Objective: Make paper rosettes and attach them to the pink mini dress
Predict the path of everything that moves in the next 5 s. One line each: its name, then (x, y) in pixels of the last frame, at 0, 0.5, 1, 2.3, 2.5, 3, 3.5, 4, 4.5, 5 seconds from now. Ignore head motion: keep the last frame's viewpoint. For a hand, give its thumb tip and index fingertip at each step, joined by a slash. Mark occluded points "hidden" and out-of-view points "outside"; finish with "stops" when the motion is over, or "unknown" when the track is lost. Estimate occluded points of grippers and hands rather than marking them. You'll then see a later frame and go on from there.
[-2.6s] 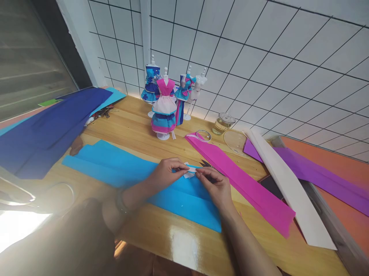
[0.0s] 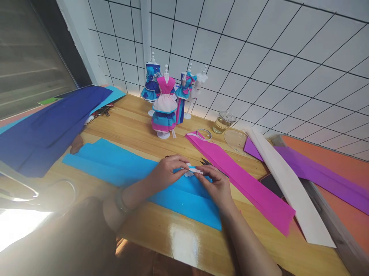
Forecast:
left hand: (187, 170)/(191, 170) (188, 171)/(193, 164) (191, 170)/(192, 175) (189, 173)/(190, 171) (189, 173)/(190, 171) (190, 175)/(191, 173) (191, 175)/(191, 173) (190, 172)/(188, 174) (190, 173)/(188, 170) (188, 171)/(185, 166)
right hand: (198, 174)/(196, 169) (202, 173)/(197, 171) (203, 180)/(195, 173) (195, 173)/(193, 176) (195, 172)/(193, 175) (195, 173)/(194, 176) (195, 173)/(194, 175) (197, 172)/(196, 173) (196, 172)/(197, 171) (198, 175)/(196, 163)

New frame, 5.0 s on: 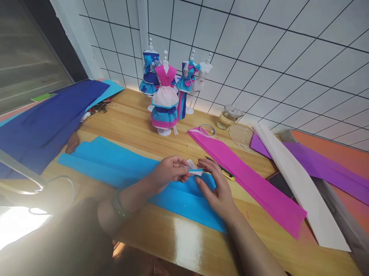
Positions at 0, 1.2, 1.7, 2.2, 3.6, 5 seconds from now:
left hand: (191, 171)/(188, 166) (193, 178)/(199, 172) (193, 177)/(199, 176) (193, 179)/(198, 175) (192, 175)/(195, 172) (191, 176)/(193, 174)
right hand: (201, 176)/(200, 163) (198, 177)/(196, 178) (197, 178)/(194, 178) unknown

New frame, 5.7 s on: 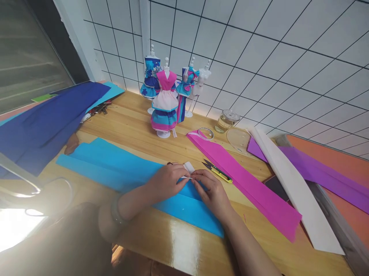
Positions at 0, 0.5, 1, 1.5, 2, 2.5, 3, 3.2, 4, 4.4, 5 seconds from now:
small white and blue pleated paper piece: (187, 177) (189, 168) (176, 143) (167, 141) (166, 139) (170, 136) (171, 136) (173, 139) (184, 157) (182, 150) (186, 157)
roll of white double-sided tape: (206, 133) (206, 133) (206, 133) (203, 132) (215, 123) (189, 144) (189, 147) (198, 146) (200, 146) (184, 151) (186, 150)
left hand: (188, 179)/(191, 180) (186, 168)/(188, 170) (174, 145)/(173, 147) (165, 143)/(166, 143) (164, 142)/(165, 141) (165, 140)/(168, 140) (169, 140)/(170, 142) (172, 143)/(172, 145) (181, 157)/(180, 159) (179, 152)/(178, 154) (181, 158)/(182, 160)
right hand: (195, 181)/(188, 179) (205, 174)/(200, 170) (216, 155)/(211, 154) (204, 137)/(204, 140) (213, 131)/(212, 132) (191, 160)/(189, 158) (187, 165)/(184, 163) (192, 162)/(189, 159) (199, 156)/(202, 144) (192, 161)/(191, 148) (188, 162)/(183, 165)

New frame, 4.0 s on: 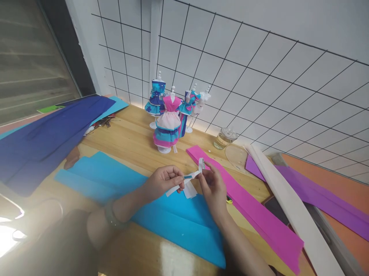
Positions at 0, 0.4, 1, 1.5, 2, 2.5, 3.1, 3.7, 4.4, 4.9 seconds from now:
roll of white double-sided tape: (202, 166) (186, 170) (189, 170) (190, 169) (189, 170) (186, 172) (184, 172) (187, 173) stops
right hand: (200, 175)/(203, 163) (193, 180)/(192, 166) (190, 182)/(185, 184) (195, 175)/(191, 178) (195, 174)/(192, 178) (190, 179)/(187, 180) (186, 184)/(183, 175) (186, 186)/(180, 177) (187, 185)/(185, 182) (189, 183)/(187, 179)

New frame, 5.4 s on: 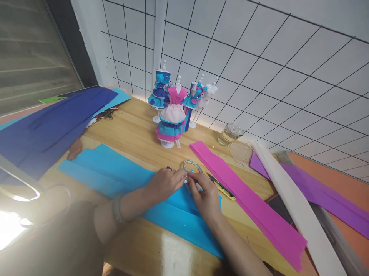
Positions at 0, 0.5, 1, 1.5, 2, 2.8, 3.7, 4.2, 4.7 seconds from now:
right hand: (191, 180)/(186, 176) (190, 182)/(183, 176) (189, 181)/(183, 175) (190, 181)/(192, 164) (190, 182)/(195, 163) stops

